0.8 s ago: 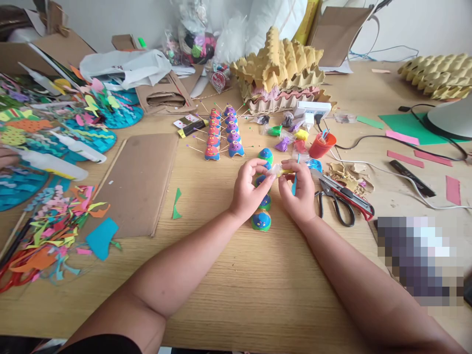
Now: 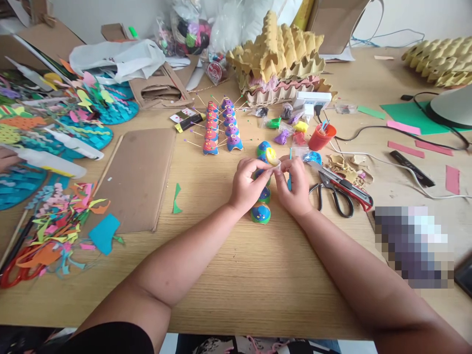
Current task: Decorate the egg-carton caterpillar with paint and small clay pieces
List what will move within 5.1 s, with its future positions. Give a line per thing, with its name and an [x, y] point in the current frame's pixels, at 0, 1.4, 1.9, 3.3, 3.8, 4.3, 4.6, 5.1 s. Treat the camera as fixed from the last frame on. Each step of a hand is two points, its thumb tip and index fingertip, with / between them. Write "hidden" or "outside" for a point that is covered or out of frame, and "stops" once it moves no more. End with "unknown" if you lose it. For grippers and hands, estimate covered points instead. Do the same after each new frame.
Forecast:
left hand: [272, 168]/[270, 171] [271, 167]/[268, 164] [273, 167]/[269, 168] [274, 169]/[272, 165] [269, 166]/[269, 165] [266, 165]/[268, 164] [268, 164]/[271, 159] [270, 164]/[269, 164]
right hand: [276, 169]/[279, 175] [283, 162]/[282, 165] [278, 166]/[281, 157] [280, 168]/[273, 166] [278, 167]/[272, 164] [272, 169]/[271, 162] [277, 165]/[278, 161] [278, 168]/[277, 166]

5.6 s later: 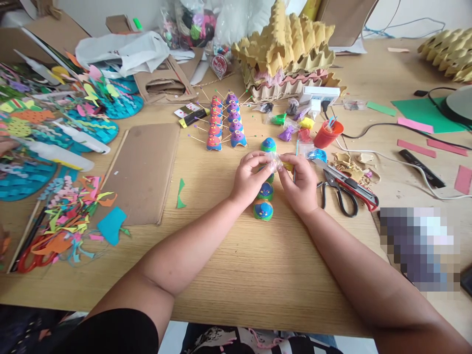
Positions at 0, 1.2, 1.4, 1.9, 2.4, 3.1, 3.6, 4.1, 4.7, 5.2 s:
small clear bag of yellow clay: [280, 164] [280, 165] [281, 164] [277, 166] [281, 166] [284, 160] [280, 159] [282, 162] [292, 164] [283, 164]
thin blue sculpting stick: [297, 157] [299, 156] [300, 157] [294, 161] [296, 162] [301, 161] [299, 161] [293, 161] [306, 154] [298, 158]
tiny yellow clay piece: hidden hidden hidden hidden hidden [261, 150] [268, 151] [271, 157] [266, 156] [275, 167]
left hand: [274, 162]/[273, 161] [273, 162]/[271, 162] [274, 162]/[273, 162] [273, 160]/[273, 161] [275, 163]/[274, 164] [261, 150]/[261, 151] [280, 165]/[269, 151] [278, 165]/[271, 155] [251, 149]/[267, 157] [254, 153]/[275, 168]
right hand: [278, 167]/[277, 161] [279, 166]/[279, 163] [281, 166]/[279, 161] [275, 167]/[274, 161] [281, 166]/[283, 168] [285, 159]/[287, 158] [281, 164]/[286, 162] [275, 165]/[281, 162] [285, 165]/[292, 147] [272, 169]/[279, 157]

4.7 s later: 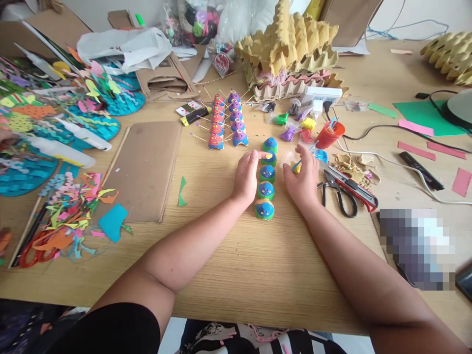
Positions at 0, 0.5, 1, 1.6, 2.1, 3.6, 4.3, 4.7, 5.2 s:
thin blue sculpting stick: [308, 154] [300, 158] [296, 161] [296, 162] [293, 162] [290, 161] stops
tiny yellow clay piece: [268, 156] [277, 167] [278, 166] [276, 167] [275, 168] [274, 169] [270, 172] stops
left hand: [254, 148]/[269, 157] [257, 153]/[277, 168] [257, 152]/[275, 166] [258, 153]/[280, 167] [260, 153]/[274, 170] stops
right hand: [287, 165]/[294, 147] [274, 169]/[281, 157] [278, 168]/[276, 167] [275, 168]/[276, 158] [274, 170]/[273, 164] [272, 171]/[273, 153] [268, 174]/[281, 143] stops

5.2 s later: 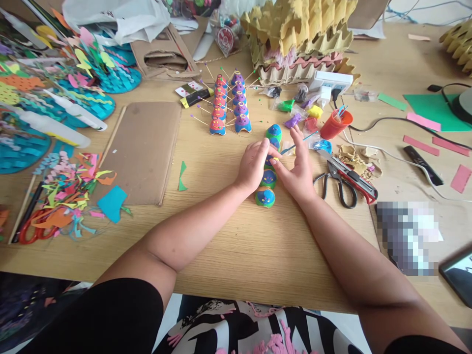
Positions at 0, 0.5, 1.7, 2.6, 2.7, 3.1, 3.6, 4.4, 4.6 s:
thin blue sculpting stick: [296, 145] [302, 145] [304, 150] [299, 148] [299, 149] [300, 149] [301, 150] [297, 148] [297, 148]
tiny yellow clay piece: [275, 159] hidden [284, 152] [276, 158] [277, 158] [276, 158] [280, 153] hidden hidden
left hand: [266, 135]/[279, 160] [281, 148]/[277, 161] [254, 133]/[279, 155] [262, 134]/[279, 158] [264, 134]/[280, 159] [273, 139]/[279, 160] [274, 142]/[279, 157] [285, 151]/[283, 152] [290, 159]/[287, 155]
right hand: [271, 161]/[289, 128] [276, 158]/[296, 126] [288, 152]/[285, 154] [275, 158]/[278, 144] [276, 158]/[280, 142] [277, 159]/[281, 141] [280, 155]/[280, 150] [296, 145]/[285, 162] [294, 146]/[289, 167]

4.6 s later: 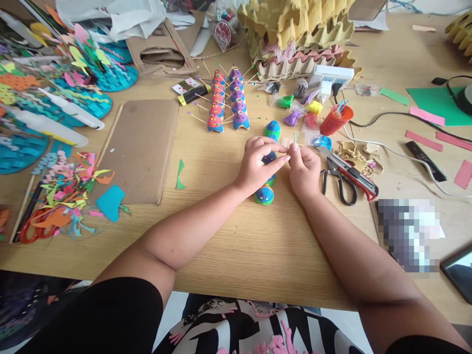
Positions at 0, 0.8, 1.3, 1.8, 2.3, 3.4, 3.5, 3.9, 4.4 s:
left hand: [289, 156]/[286, 152] [269, 138]/[270, 138] [265, 135]/[266, 136] [265, 136]/[266, 136] [264, 137]/[266, 137] [286, 153]/[285, 151] [283, 150]/[283, 149] stops
right hand: [293, 142]/[288, 164] [294, 140]/[284, 160] [279, 148]/[279, 151] [284, 145]/[289, 155] [297, 140]/[289, 165] [295, 141]/[285, 165] [292, 143]/[283, 162] [288, 146]/[283, 155] [288, 145]/[282, 154]

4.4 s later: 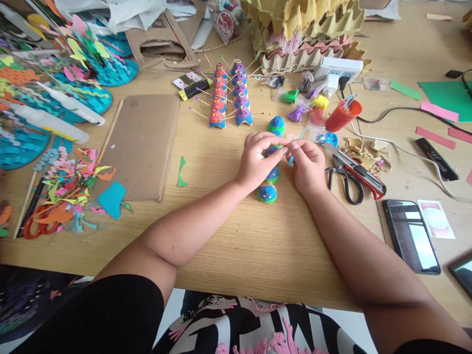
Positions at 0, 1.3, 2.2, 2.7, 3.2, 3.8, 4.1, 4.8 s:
blue and green egg-carton caterpillar: [272, 157] [272, 157] [272, 157] [272, 157] [272, 157] [273, 160] [274, 162] [280, 169]
left hand: [287, 146]/[287, 144] [283, 139]/[282, 141] [270, 129]/[270, 134] [269, 129]/[274, 133] [264, 127]/[269, 138] [266, 129]/[269, 141] [268, 132]/[271, 144] [280, 135]/[283, 143]
right hand: [293, 141]/[287, 151] [299, 134]/[298, 143] [325, 122]/[307, 144] [309, 130]/[296, 144] [310, 128]/[298, 143] [307, 127]/[296, 145] [308, 125]/[298, 143] [319, 122]/[306, 140]

